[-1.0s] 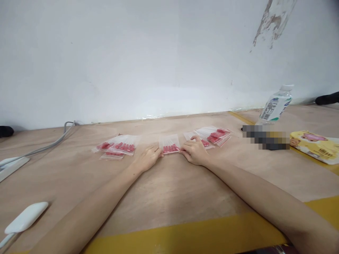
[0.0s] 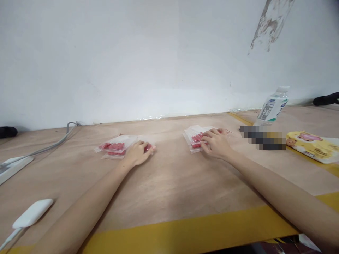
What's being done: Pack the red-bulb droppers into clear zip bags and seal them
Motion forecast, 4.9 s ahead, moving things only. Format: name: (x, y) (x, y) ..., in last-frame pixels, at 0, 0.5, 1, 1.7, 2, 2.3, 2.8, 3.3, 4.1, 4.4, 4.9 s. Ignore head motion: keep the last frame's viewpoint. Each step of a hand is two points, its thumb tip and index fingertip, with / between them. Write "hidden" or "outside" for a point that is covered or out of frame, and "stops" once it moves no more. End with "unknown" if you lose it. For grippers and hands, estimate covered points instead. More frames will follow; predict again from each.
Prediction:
clear zip bag of red droppers: (146, 146) (171, 146) (170, 146) (170, 144) (170, 144) (170, 145) (169, 145) (170, 143) (196, 136) stops
clear zip bag of red droppers: (117, 144) (117, 144) (117, 144) (117, 144) (117, 144) (117, 144) (117, 144) (120, 143) (132, 146) (131, 145) (170, 144)
clear zip bag of red droppers: (114, 153) (114, 153) (114, 153) (114, 153) (114, 153) (114, 153) (114, 153) (114, 153) (126, 151) (125, 151) (127, 151)
clear zip bag of red droppers: (101, 147) (101, 147) (101, 147) (101, 147) (101, 147) (101, 147) (101, 147) (101, 147) (117, 148) (112, 149) (115, 149)
left hand: (155, 147)/(151, 146) (174, 157)/(170, 145) (167, 155)/(171, 148) (178, 152)/(180, 152) (177, 151)/(177, 153) (170, 152)/(171, 154) (160, 152)/(159, 155) (139, 143)/(134, 140) (144, 150)/(142, 146) (136, 143)/(135, 148) (179, 147)/(177, 141)
right hand: (202, 143)/(201, 144) (184, 152)/(178, 149) (181, 154)/(178, 152) (180, 151)/(180, 152) (179, 152)/(180, 154) (180, 152)/(181, 154) (181, 151)/(182, 154) (180, 145)/(177, 147) (201, 144)/(197, 144) (180, 152)/(178, 153) (183, 152)/(177, 146)

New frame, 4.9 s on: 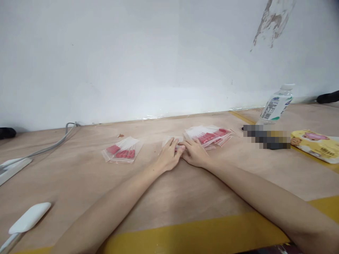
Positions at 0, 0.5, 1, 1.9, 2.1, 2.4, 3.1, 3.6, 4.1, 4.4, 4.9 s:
clear zip bag of red droppers: (171, 145) (168, 148) (171, 146) (170, 145) (170, 144) (170, 144) (169, 145) (169, 145) (169, 146) (171, 147) (197, 131)
left hand: (180, 147)/(177, 141) (167, 157)/(168, 151) (171, 156)/(172, 151) (168, 154)/(170, 152) (176, 152)/(177, 151) (177, 151)/(177, 152) (167, 153)/(168, 153) (160, 151)/(159, 153) (163, 154)/(162, 155) (151, 146)/(149, 142) (126, 147)/(125, 148)
right hand: (184, 152)/(178, 145) (180, 154)/(177, 155) (184, 149)/(183, 153) (182, 149)/(183, 153) (181, 149)/(181, 152) (180, 150)/(181, 152) (180, 150)/(182, 152) (181, 149)/(182, 151) (168, 154)/(165, 152) (169, 151)/(168, 153) (205, 133)/(200, 135)

